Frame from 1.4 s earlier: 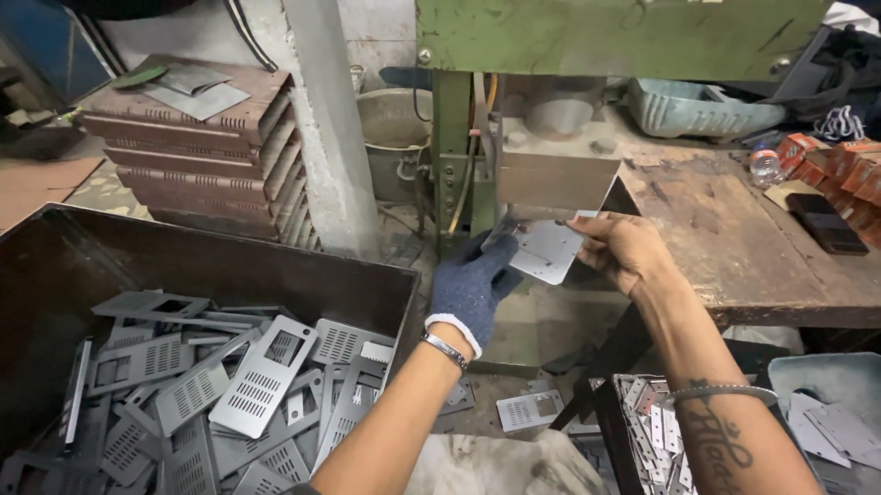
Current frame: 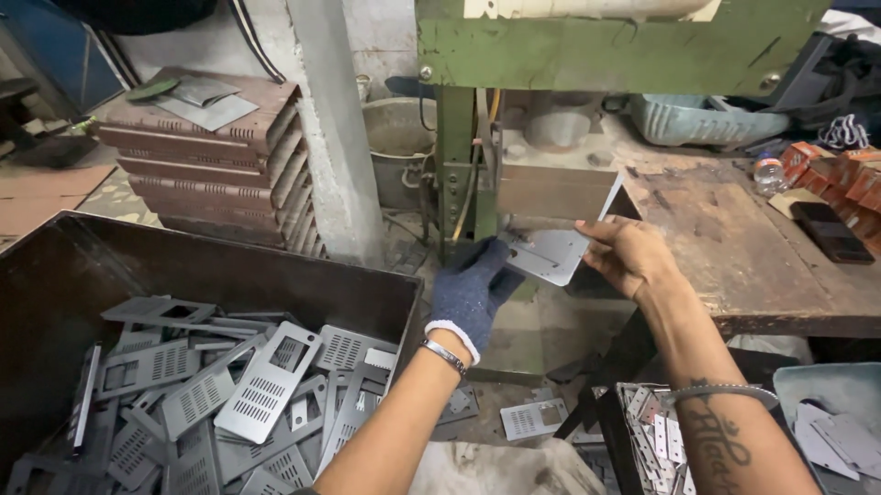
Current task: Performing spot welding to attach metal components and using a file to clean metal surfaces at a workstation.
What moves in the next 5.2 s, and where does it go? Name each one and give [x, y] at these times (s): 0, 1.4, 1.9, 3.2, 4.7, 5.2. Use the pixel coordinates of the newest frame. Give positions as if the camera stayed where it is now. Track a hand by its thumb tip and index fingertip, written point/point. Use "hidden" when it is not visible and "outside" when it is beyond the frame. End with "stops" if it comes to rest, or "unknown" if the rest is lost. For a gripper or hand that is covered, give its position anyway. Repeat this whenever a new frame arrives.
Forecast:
flat metal hand file: hidden [737, 477] [571, 299] [530, 240] [575, 309] [571, 293]
left hand: [500, 248]/[499, 242] [399, 352]/[407, 338] [495, 248]/[508, 264] [481, 209]/[484, 206] [521, 243]/[528, 244] [511, 232]/[517, 237]
right hand: [583, 225]/[594, 226] outside [608, 332]/[610, 304] [565, 279]/[551, 250] [619, 357]/[602, 308] [613, 345]/[599, 298]

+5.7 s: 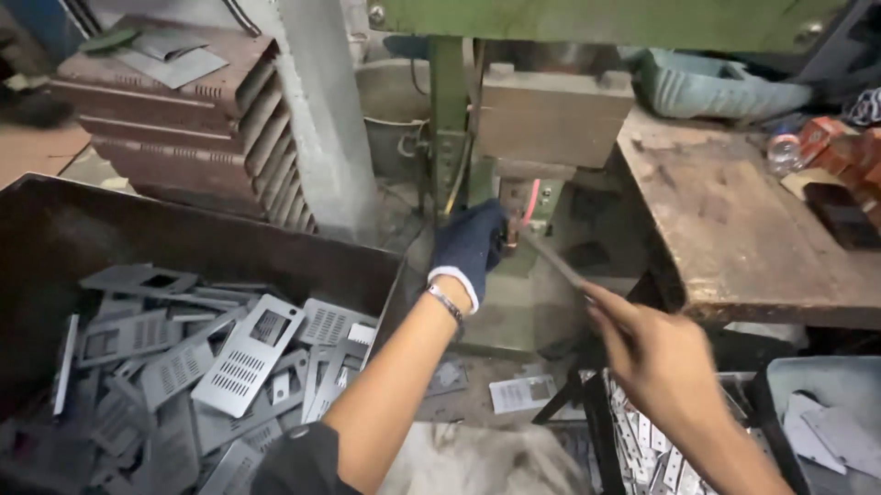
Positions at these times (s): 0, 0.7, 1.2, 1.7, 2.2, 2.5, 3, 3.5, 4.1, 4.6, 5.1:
flat metal hand file: [564, 271] [539, 232] [540, 229] [544, 268] [555, 281] [542, 243] [528, 219] [523, 216] [528, 217] [520, 222] [542, 281]
left hand: [499, 197]/[506, 208] [490, 176]/[499, 194] [493, 165]/[502, 182] [501, 192]/[509, 209] [504, 202]/[511, 222] [497, 169]/[497, 186] [493, 156]/[494, 163] [479, 162]/[487, 166] [481, 165]/[487, 164] [474, 180]/[479, 176] [471, 225]/[476, 222]
right hand: [602, 312]/[594, 280] [570, 268]/[559, 241] [571, 280]/[561, 245] [579, 343]/[567, 287] [592, 360]/[577, 293] [573, 310]/[561, 261] [560, 263]/[548, 232] [548, 266]/[539, 247] [559, 267]/[546, 234] [565, 278]/[551, 245] [581, 329]/[557, 289]

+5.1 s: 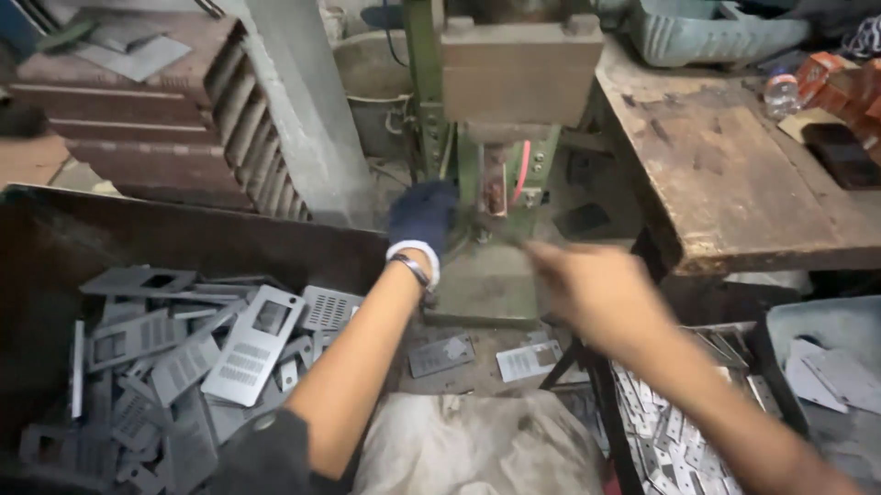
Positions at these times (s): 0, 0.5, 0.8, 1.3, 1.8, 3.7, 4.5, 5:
flat metal hand file: [512, 241] [527, 210] [516, 196] [557, 226] [587, 228] [702, 396] stops
slotted grey metal panel: hidden hidden hidden hidden hidden [343, 363] [197, 329] [491, 320]
small metal hinge: hidden hidden hidden hidden hidden hidden [704, 429] [579, 318]
left hand: [442, 193]/[447, 190] [462, 169]/[470, 163] [454, 154]/[466, 165] [481, 176]/[483, 171] [476, 176]/[493, 177] [341, 380]/[328, 373] [125, 335]/[216, 273] [473, 322]/[471, 282]
right hand: [552, 283]/[527, 247] [580, 271]/[559, 219] [554, 237]/[539, 207] [605, 284]/[582, 233] [629, 297]/[614, 247] [678, 441]/[685, 428] [672, 416]/[709, 419] [584, 331]/[571, 318]

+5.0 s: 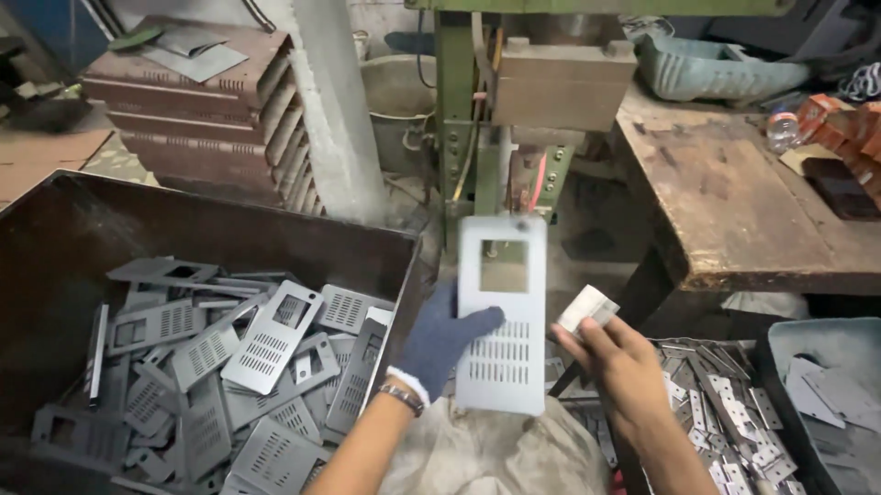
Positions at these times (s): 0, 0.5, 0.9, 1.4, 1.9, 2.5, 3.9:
slotted grey metal panel: [501, 313] [483, 308] [470, 304] stops
small metal hinge: [586, 311] [541, 316] [575, 353] [602, 391] [582, 394] [575, 381] [536, 286]
slotted grey metal panel: hidden hidden hidden hidden hidden [281, 274] [503, 285]
left hand: [490, 306]/[487, 271] [457, 319]/[449, 307] [341, 270]/[345, 263] [337, 367]/[311, 359] [342, 343]/[327, 338] [257, 291]/[267, 278] [494, 281]/[491, 275]
right hand: [591, 322]/[579, 311] [543, 319]/[541, 317] [583, 360]/[582, 361] [605, 398]/[614, 404] [589, 403]/[590, 404] [583, 388]/[576, 383] [557, 293]/[551, 300]

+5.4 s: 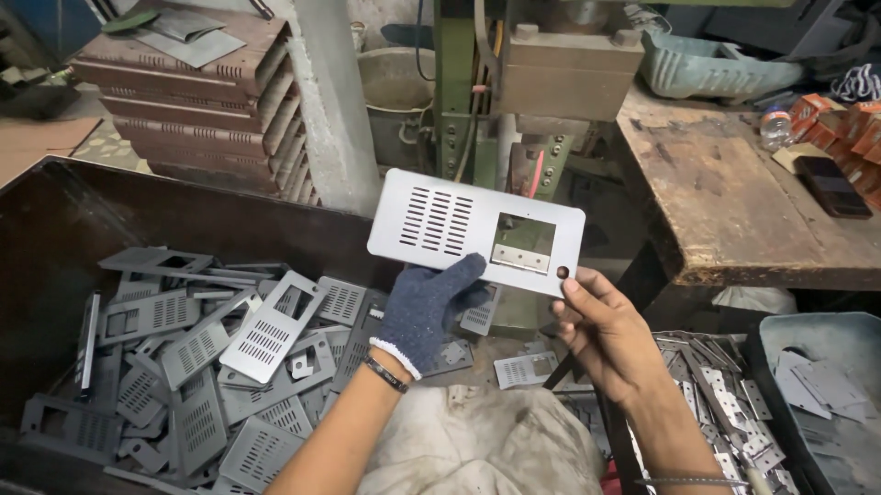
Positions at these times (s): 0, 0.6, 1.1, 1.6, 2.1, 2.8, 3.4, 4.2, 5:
small metal hinge: [520, 258] [518, 253] [531, 199] [531, 166] [536, 175] [543, 168] [550, 175] [537, 167] [516, 168]
slotted grey metal panel: [476, 232] [474, 227] [487, 184] [491, 159] [490, 163] [505, 157] [506, 164] [495, 159] [477, 162]
left hand: [474, 264]/[475, 252] [470, 259]/[474, 252] [479, 204]/[485, 202] [491, 165]/[487, 160] [489, 169]/[489, 168] [475, 163]/[471, 161] [476, 166]/[474, 166] [471, 169]/[469, 167] [447, 167]/[447, 169]
right hand: [572, 283]/[568, 277] [573, 274]/[565, 270] [582, 219]/[576, 220] [583, 182]/[577, 182] [579, 179]/[579, 186] [594, 180]/[592, 186] [597, 183]/[596, 189] [586, 181]/[587, 188] [566, 180]/[565, 185]

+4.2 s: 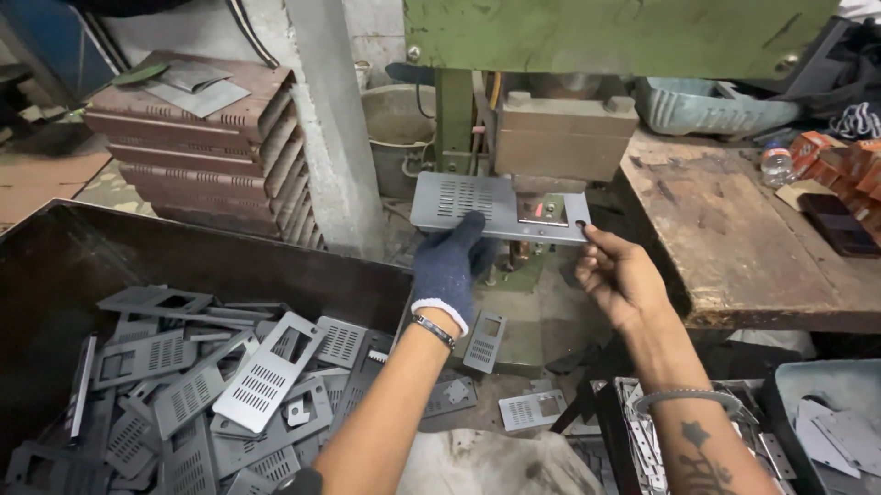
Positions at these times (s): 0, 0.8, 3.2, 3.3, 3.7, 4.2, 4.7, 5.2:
small metal hinge: [542, 217] [521, 219] hidden [476, 469] [516, 366] hidden hidden hidden
slotted grey metal panel: [500, 209] [482, 212] hidden [523, 460] [549, 348] [539, 335] [533, 342] [542, 346]
small square metal plate: hidden hidden hidden hidden [708, 343] [519, 364] [521, 368] [524, 373]
left hand: [476, 221]/[474, 217] [453, 218]/[453, 219] unknown
right hand: [591, 230]/[592, 237] [571, 230]/[570, 234] outside outside [714, 370]/[731, 329] [546, 377]/[546, 374] [556, 375]/[539, 363] [553, 364]/[556, 351]

